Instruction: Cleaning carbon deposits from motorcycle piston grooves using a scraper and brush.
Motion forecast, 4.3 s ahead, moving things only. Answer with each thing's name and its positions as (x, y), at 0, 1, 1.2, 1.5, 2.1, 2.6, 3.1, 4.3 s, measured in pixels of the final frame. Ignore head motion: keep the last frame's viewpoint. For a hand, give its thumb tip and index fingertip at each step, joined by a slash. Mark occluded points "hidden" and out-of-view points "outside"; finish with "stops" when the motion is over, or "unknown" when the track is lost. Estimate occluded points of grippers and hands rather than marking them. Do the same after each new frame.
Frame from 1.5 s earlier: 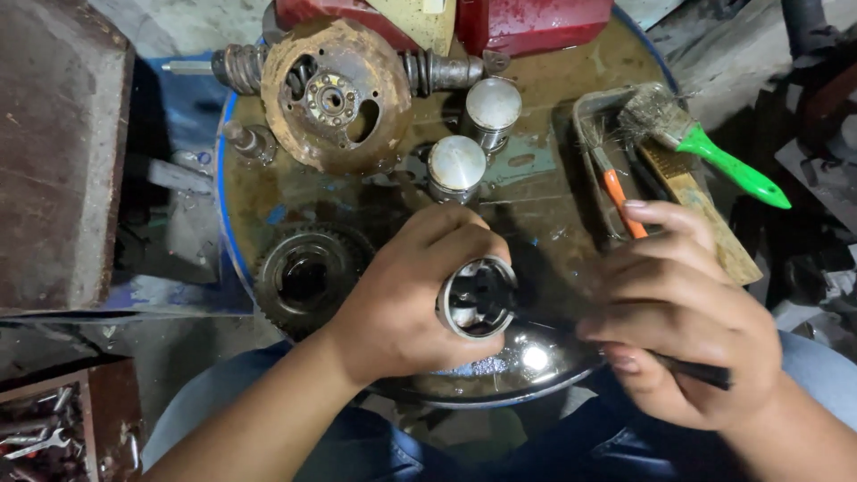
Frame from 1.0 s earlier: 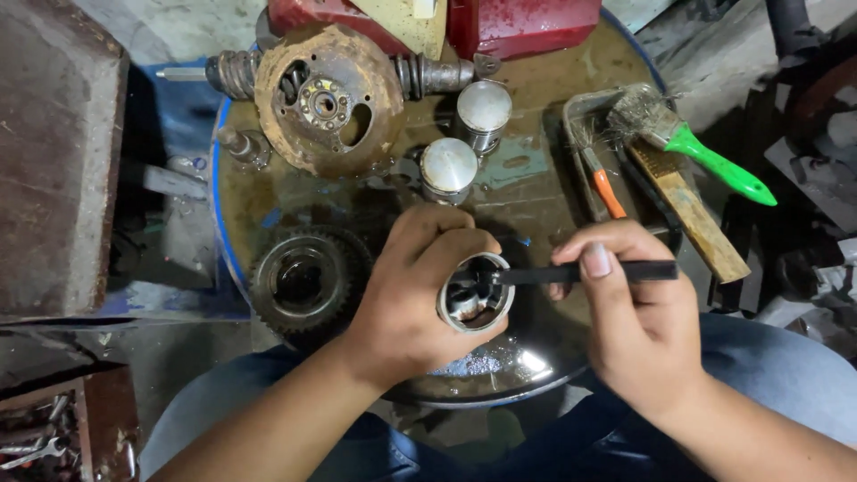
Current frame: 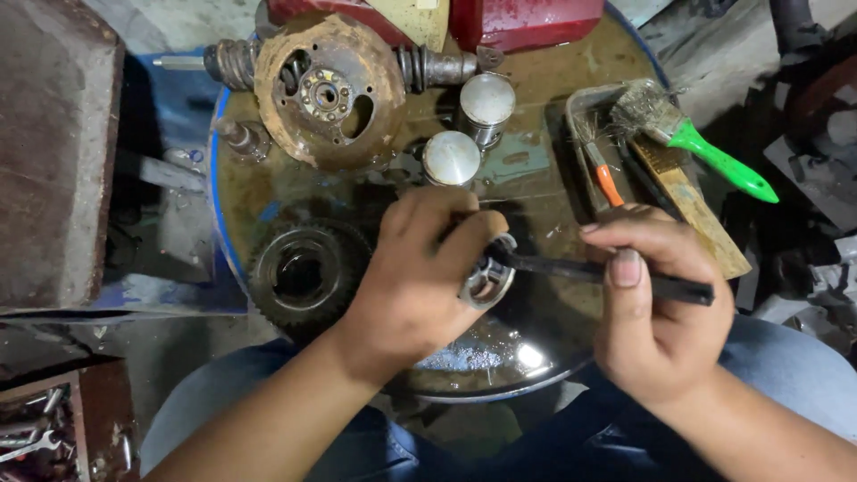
aluminium motorcycle piston: (478, 269) (470, 248) (472, 252) (475, 250) (486, 242) (491, 235) stops
thin black-handled brush: (596, 272) (569, 236) (570, 236) (595, 226) (562, 238) (577, 223) (599, 218) (570, 220)
left hand: (496, 263)/(496, 225) (440, 261)/(464, 215) (444, 268)/(466, 218) (458, 276)/(471, 214) (467, 263)/(483, 208) (476, 264)/(483, 213) (487, 263)/(484, 203) (489, 261)/(488, 201)
right hand: (623, 257)/(589, 240) (612, 205)/(573, 191) (609, 206)/(573, 190) (642, 188)/(604, 173) (601, 206)/(568, 205) (631, 187)/(603, 179) (653, 184)/(618, 174) (621, 186)/(601, 154)

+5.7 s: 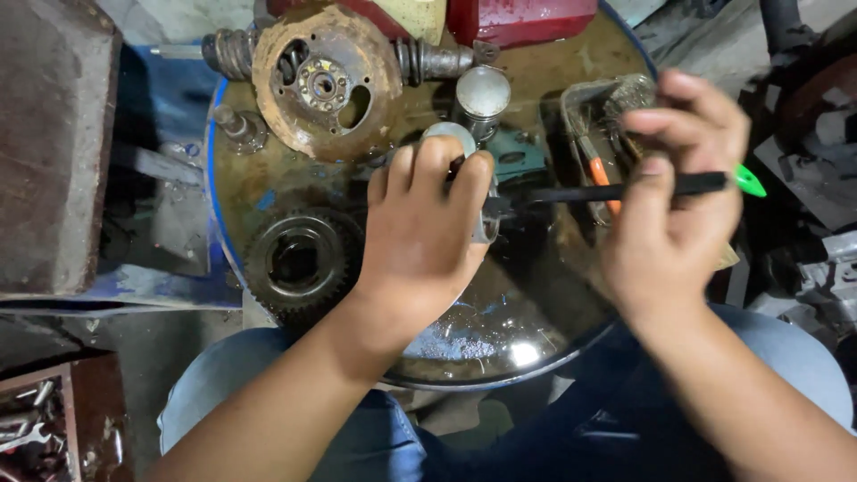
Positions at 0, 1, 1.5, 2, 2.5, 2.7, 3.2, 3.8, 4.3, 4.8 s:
aluminium motorcycle piston: (481, 214) (499, 215) (510, 225) (501, 229) (500, 217) (501, 222) (507, 228) (503, 227) (485, 237) (496, 247)
thin black-handled brush: (603, 193) (625, 190) (600, 201) (574, 208) (586, 197) (619, 206) (584, 221) (632, 218) (607, 233) (610, 208)
left hand: (468, 233)/(477, 175) (473, 216)/(494, 178) (485, 237)/(510, 181) (487, 250)/(501, 180) (492, 233)/(505, 179) (487, 228)/(507, 181) (491, 220)/(513, 185) (496, 233)/(512, 186) (512, 259)/(505, 216) (529, 311)/(510, 218)
right hand: (652, 161)/(623, 127) (663, 160)/(647, 120) (634, 175)/(612, 139) (616, 172)/(590, 140) (638, 162)/(611, 126) (670, 168)/(641, 132) (636, 192)/(603, 150) (681, 186)/(647, 146) (614, 232)/(585, 227) (643, 156)/(602, 202)

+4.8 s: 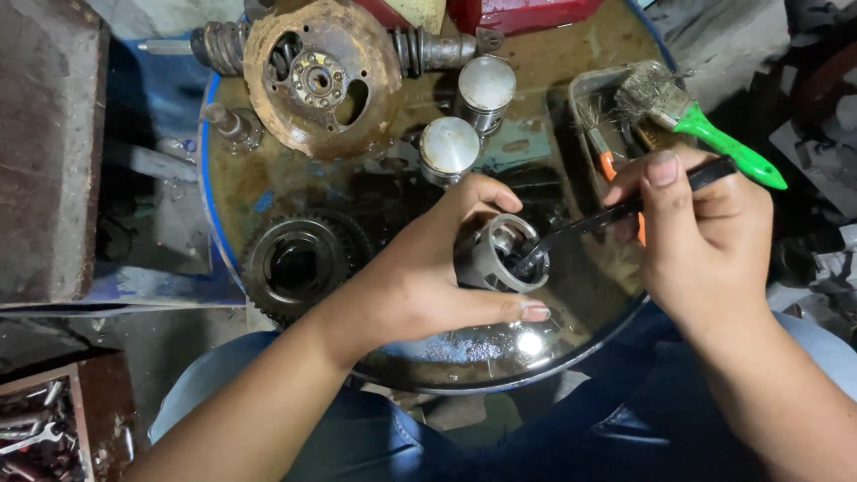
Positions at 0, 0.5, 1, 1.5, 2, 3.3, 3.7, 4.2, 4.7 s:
aluminium motorcycle piston: (502, 253) (512, 265) (500, 274) (503, 265) (507, 248) (488, 245) (492, 238) (492, 229) (494, 218)
thin black-handled brush: (623, 209) (621, 233) (612, 321) (615, 307) (615, 273) (663, 244) (616, 253) (577, 253) (572, 261)
left hand: (538, 321)/(517, 222) (534, 286)/(529, 240) (533, 284)/(523, 226) (534, 271)/(525, 220) (527, 263)/(523, 206) (485, 279)/(490, 193) (497, 238)/(494, 184) (478, 218)/(491, 177) (462, 226)/(493, 174)
right hand: (659, 154)/(614, 201) (654, 205)/(610, 223) (581, 351)/(564, 295) (591, 319)/(562, 288) (580, 280)/(571, 258) (717, 230)/(661, 232) (647, 248)/(623, 239) (595, 244)/(579, 247) (589, 254)/(569, 254)

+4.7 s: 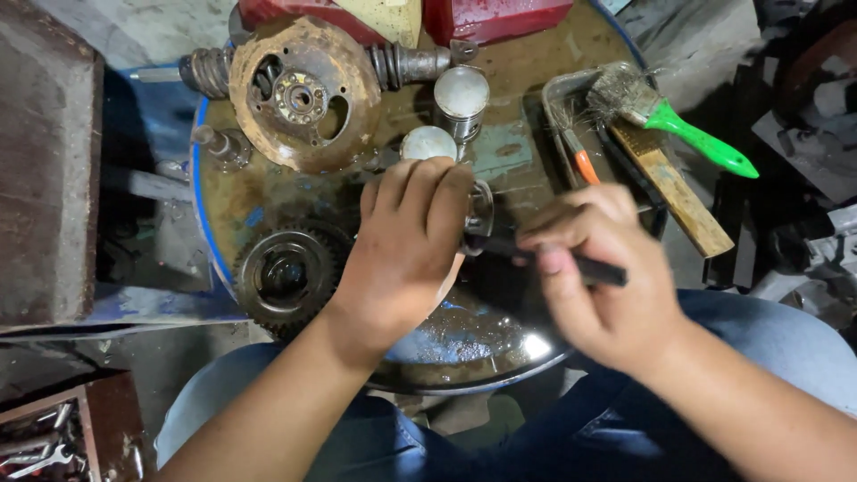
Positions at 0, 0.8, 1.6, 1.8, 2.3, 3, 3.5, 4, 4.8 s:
aluminium motorcycle piston: (471, 220) (469, 225) (469, 227) (467, 223) (469, 227) (465, 227) (477, 238) (475, 230) (475, 245)
thin black-handled brush: (542, 257) (565, 255) (564, 243) (552, 246) (555, 246) (555, 253) (561, 265) (578, 256) (552, 252)
left hand: (442, 230)/(466, 178) (454, 254)/(463, 183) (445, 229)/(462, 184) (441, 246)/(458, 179) (438, 246)/(457, 187) (452, 257)/(459, 184) (448, 243)/(466, 198) (445, 215)/(462, 196) (448, 227)/(468, 192)
right hand: (556, 249)/(541, 250) (578, 248)/(573, 256) (575, 231)/(572, 242) (570, 233)/(564, 243) (570, 233)/(568, 243) (575, 242)/(567, 253) (578, 249)/(577, 258) (590, 239)/(584, 251) (571, 241)/(565, 245)

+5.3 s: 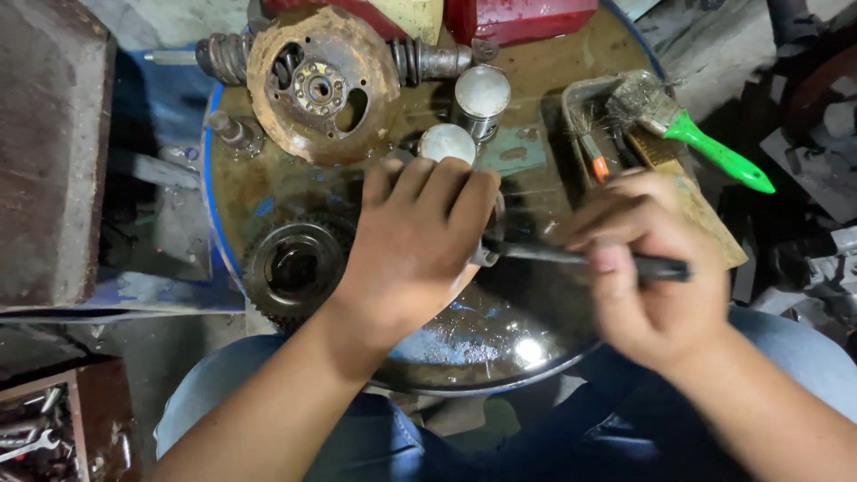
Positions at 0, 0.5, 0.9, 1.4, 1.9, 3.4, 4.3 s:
thin black-handled brush: (583, 258) (601, 245) (598, 241) (585, 264) (622, 255) (620, 256) (575, 274)
left hand: (459, 236)/(482, 191) (458, 226)/(485, 185) (468, 228)/(487, 189) (474, 227)/(496, 188) (463, 237)/(491, 182) (465, 239)/(490, 180) (477, 228)/(495, 184)
right hand: (609, 242)/(596, 254) (624, 228)/(608, 242) (622, 221)/(607, 238) (611, 246)/(601, 259) (643, 240)/(630, 252) (665, 248)/(618, 249) (597, 263)/(577, 265)

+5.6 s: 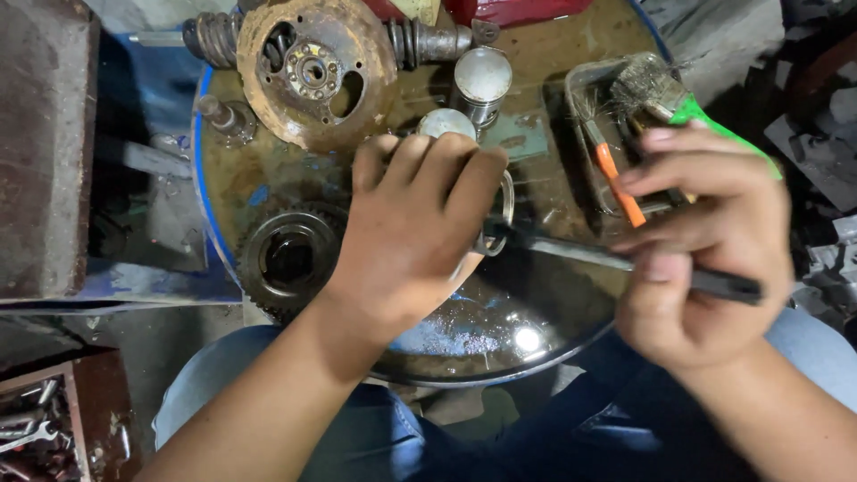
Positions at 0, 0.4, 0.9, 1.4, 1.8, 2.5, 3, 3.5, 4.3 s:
aluminium motorcycle piston: (493, 216) (489, 212) (497, 231) (492, 236) (494, 243) (486, 233) (481, 236) (486, 209) (476, 213)
thin black-handled brush: (619, 261) (615, 251) (605, 247) (587, 249) (577, 237) (596, 235) (561, 238) (586, 232) (599, 223)
left hand: (460, 234)/(491, 169) (460, 229)/(487, 158) (486, 192)/(504, 167) (477, 198)/(502, 168) (479, 221)/(503, 171) (475, 197)/(504, 166) (466, 234)/(497, 168) (460, 238)/(491, 160) (454, 241)/(480, 171)
right hand: (658, 253)/(616, 246) (646, 238)/(620, 243) (638, 233)/(608, 241) (614, 230)/(588, 242) (601, 213)/(572, 225) (623, 221)/(593, 228) (579, 220)/(568, 231) (622, 217)/(595, 226) (637, 200)/(604, 215)

